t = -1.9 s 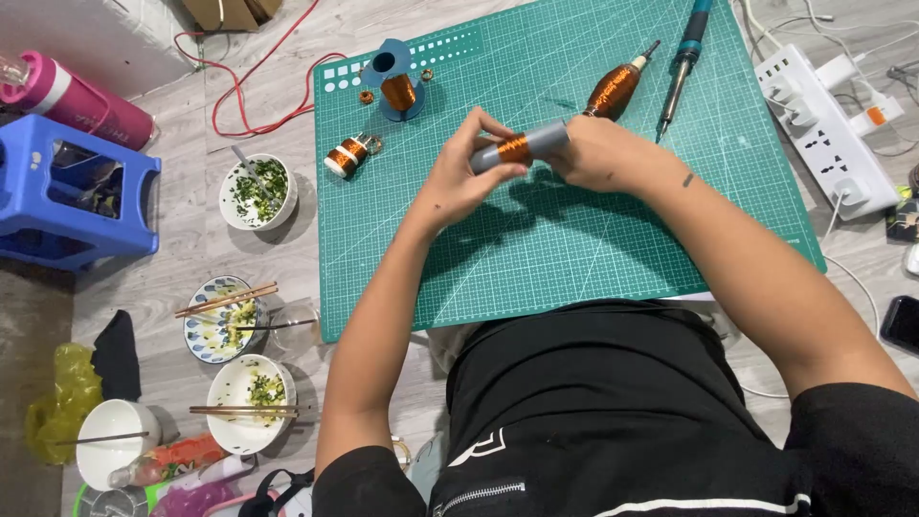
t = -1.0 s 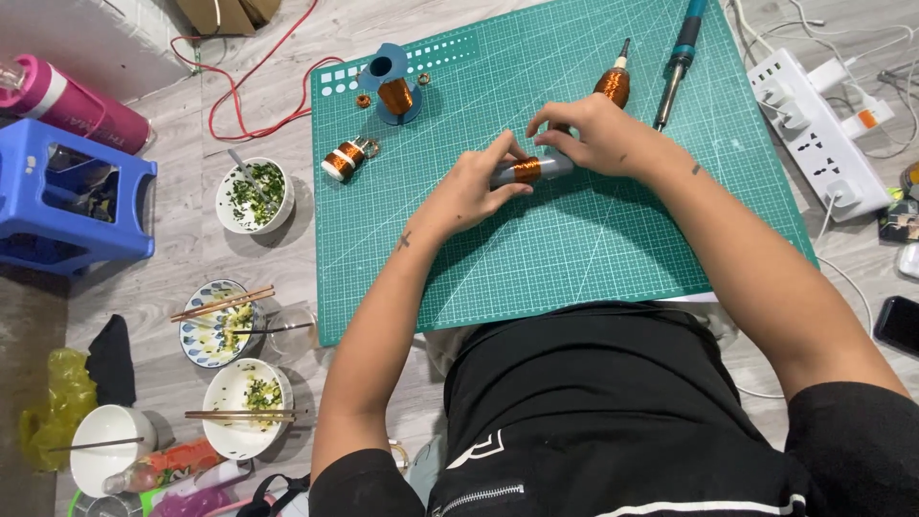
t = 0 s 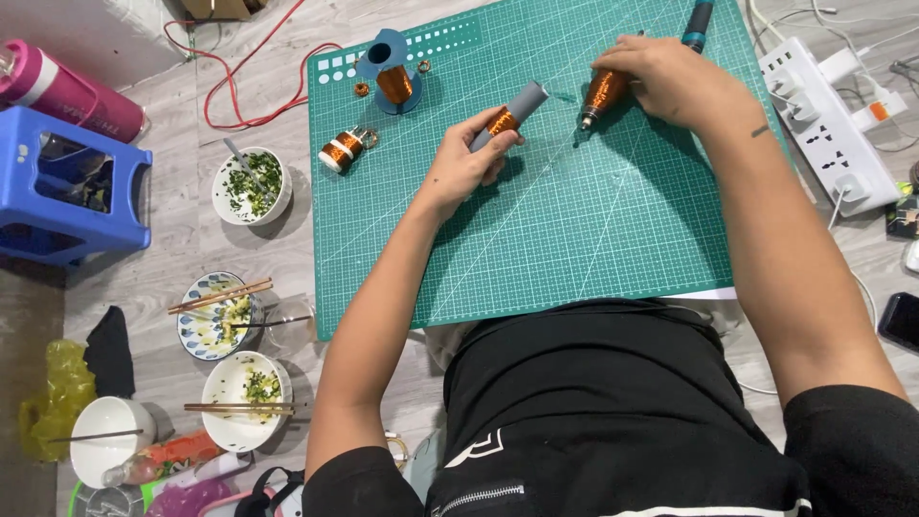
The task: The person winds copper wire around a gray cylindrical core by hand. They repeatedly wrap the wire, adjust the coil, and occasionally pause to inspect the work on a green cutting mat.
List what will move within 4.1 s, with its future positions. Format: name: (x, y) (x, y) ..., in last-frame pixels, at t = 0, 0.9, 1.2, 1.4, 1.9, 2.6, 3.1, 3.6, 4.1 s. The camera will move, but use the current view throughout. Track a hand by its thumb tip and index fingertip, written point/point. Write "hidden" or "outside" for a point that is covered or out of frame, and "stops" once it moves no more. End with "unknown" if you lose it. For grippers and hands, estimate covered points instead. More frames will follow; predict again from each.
gray tube with copper coil: (505, 121) (365, 73) (396, 81) (439, 86) (475, 96) (492, 118) (486, 144) (473, 122) (490, 132)
bulging spindle of copper wire: (605, 89) (607, 67) stops
left hand: (517, 136)/(516, 105) (378, 96)/(385, 63) (415, 99)/(412, 51) (463, 104)/(457, 58) (485, 109)/(479, 75) (503, 142)/(488, 106) (488, 167)/(486, 142) (479, 136)/(458, 120) (490, 147)/(486, 122)
right hand: (636, 83)/(600, 61) (643, 60)/(620, 28) (628, 61)/(602, 11) (578, 70)/(552, 2) (520, 132)/(509, 127) (536, 161)/(521, 168) (533, 142)/(496, 131) (516, 152)/(506, 145) (528, 107)/(520, 116)

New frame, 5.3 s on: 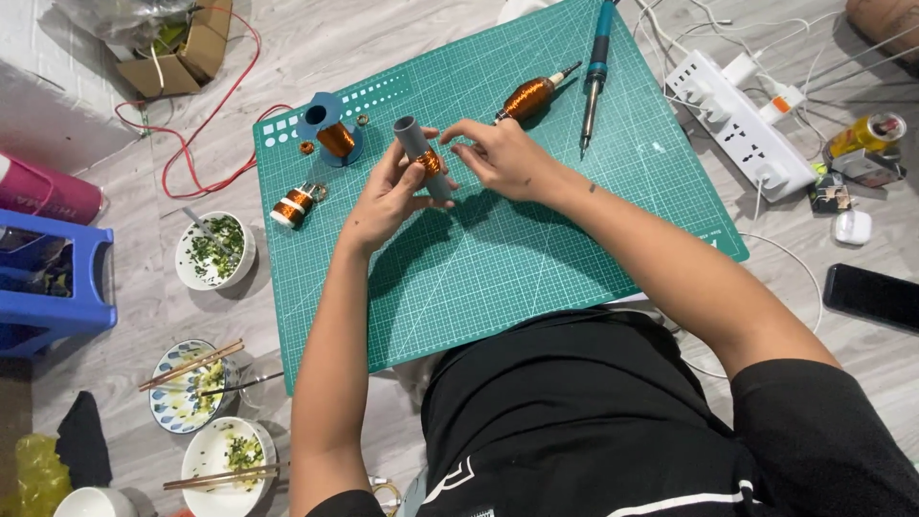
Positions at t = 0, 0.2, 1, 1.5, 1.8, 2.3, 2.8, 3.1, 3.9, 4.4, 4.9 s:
gray tube with copper coil: (427, 159) (420, 157) (449, 215) (420, 154) (446, 207) (425, 161) (448, 205) (431, 160) (426, 155) (452, 206) (424, 173)
left hand: (419, 160)/(436, 132) (416, 156)/(432, 126) (438, 211)/(449, 201) (409, 160)/(407, 147) (436, 201)/(445, 177) (417, 168)/(421, 150) (442, 207)/(440, 197) (422, 171)/(420, 152) (418, 167)/(413, 148) (440, 208)/(447, 196) (412, 173)/(417, 161)
right hand: (458, 144)/(440, 142) (458, 142)/(441, 141) (460, 169)/(457, 174) (462, 182)/(461, 183) (459, 179)/(459, 178) (463, 184)/(463, 183) (460, 175)/(461, 171) (463, 185)/(461, 181) (463, 183)/(462, 181) (459, 159)/(461, 159) (456, 178)/(454, 180)

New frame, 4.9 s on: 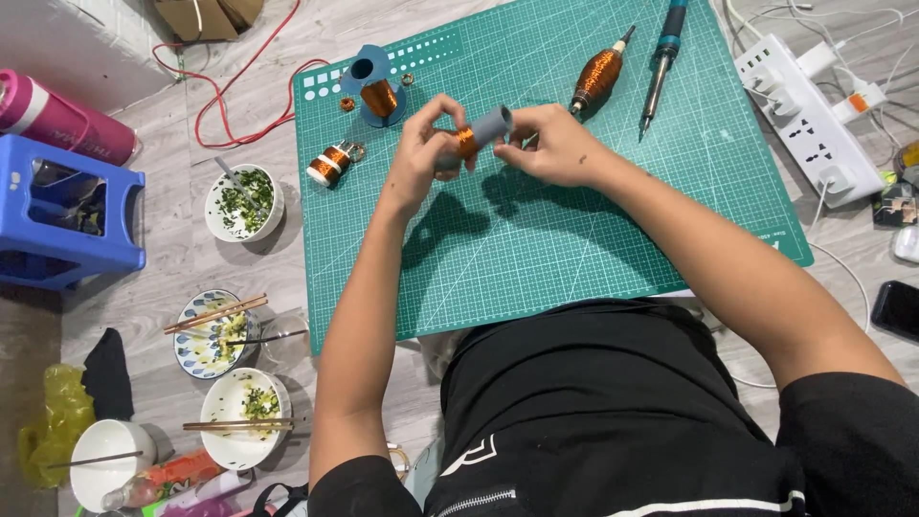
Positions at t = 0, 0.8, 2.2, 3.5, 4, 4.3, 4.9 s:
gray tube with copper coil: (471, 139) (491, 207) (467, 124) (483, 181) (477, 130) (472, 132) (487, 148)
left hand: (458, 139)/(464, 126) (481, 199)/(493, 196) (463, 131)/(462, 123) (473, 178)/(485, 158) (466, 140)/(459, 106) (460, 139)/(461, 121) (484, 153)/(477, 139)
right hand: (502, 148)/(501, 150) (502, 145)/(500, 146) (497, 131)/(505, 129) (515, 149)/(510, 147) (508, 153)/(511, 151) (508, 143)/(507, 138) (508, 152)/(506, 147)

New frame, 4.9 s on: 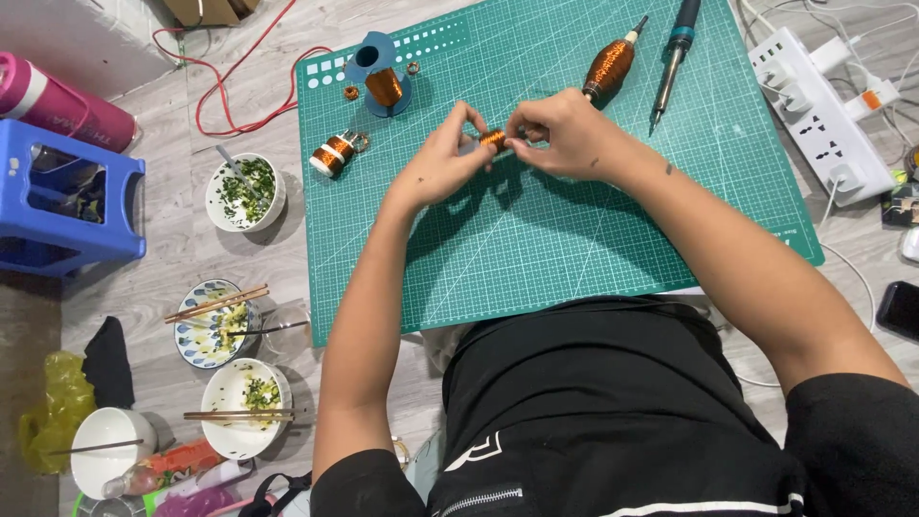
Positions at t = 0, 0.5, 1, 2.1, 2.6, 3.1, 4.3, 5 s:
gray tube with copper coil: (494, 141) (478, 117) (501, 179) (514, 157) (506, 141) (506, 123) (506, 147) (484, 114)
left hand: (490, 145)/(484, 131) (469, 132)/(464, 106) (501, 183)/(490, 170) (505, 169)/(495, 144) (502, 151)/(494, 142) (502, 138)/(478, 126) (493, 150)/(483, 124) (480, 128)/(491, 121)
right hand: (515, 145)/(514, 140) (522, 139)/(518, 134) (524, 131)/(523, 125) (523, 135)/(521, 129) (531, 133)/(532, 127) (523, 139)/(515, 127) (539, 149)/(521, 131) (523, 141)/(516, 135)

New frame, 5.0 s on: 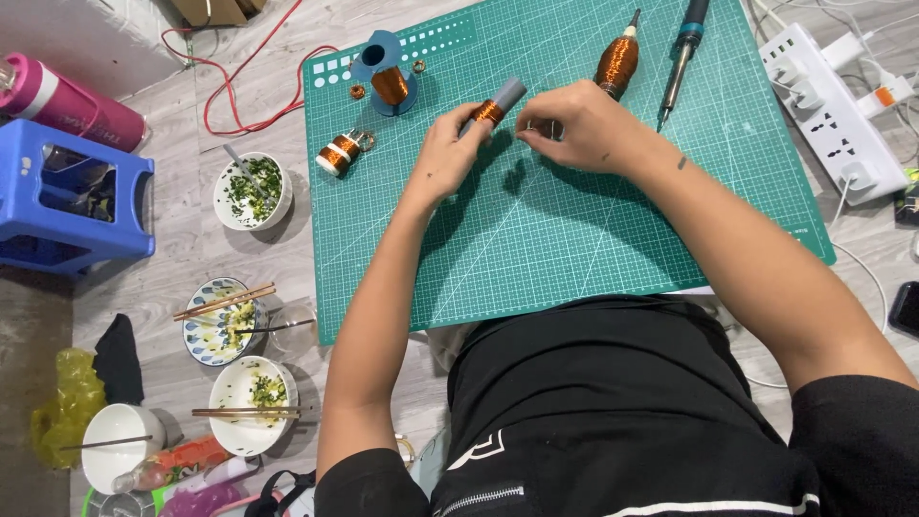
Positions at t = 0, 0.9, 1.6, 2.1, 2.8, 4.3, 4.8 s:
gray tube with copper coil: (490, 111) (414, 71) (424, 83) (428, 84) (437, 86) (421, 81) (423, 84)
left hand: (486, 125)/(497, 118) (413, 71)/(441, 82) (409, 80)/(449, 85) (409, 80)/(448, 84) (423, 80)/(457, 88) (407, 80)/(440, 86) (409, 79)/(442, 87)
right hand: (529, 138)/(522, 132) (565, 79)/(539, 30) (540, 132)/(503, 125) (524, 154)/(509, 121) (547, 80)/(543, 81) unknown

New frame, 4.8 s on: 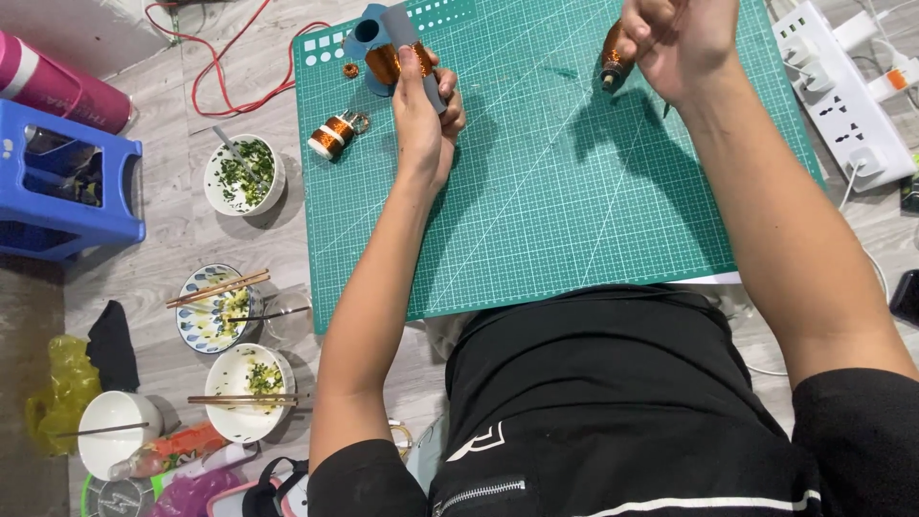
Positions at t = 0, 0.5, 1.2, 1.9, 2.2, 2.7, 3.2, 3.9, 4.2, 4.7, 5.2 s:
gray tube with copper coil: (416, 60) (419, 61) (236, 53) (424, 89) (486, 62) (498, 112) (522, 149) (524, 158) (504, 113) (506, 129) (496, 102)
left hand: (401, 55)/(437, 64) (401, 53)/(438, 62) (227, 46)/(268, 73) (439, 104)/(445, 110) (511, 75)/(500, 58) (488, 111)/(495, 150) (517, 168)/(505, 179) (524, 167)/(517, 181) (507, 126)/(500, 141) (502, 141)/(503, 161) (498, 117)/(490, 136)
right hand: outside/(669, 6) outside/(645, 4) (579, 206)/(636, 223) (576, 149)/(533, 116) (512, 107)/(484, 62) (516, 114)/(510, 111) (530, 111)/(528, 111) (529, 109)/(527, 107) (524, 113)/(525, 114) (524, 118)/(522, 110) (523, 128)/(524, 125)

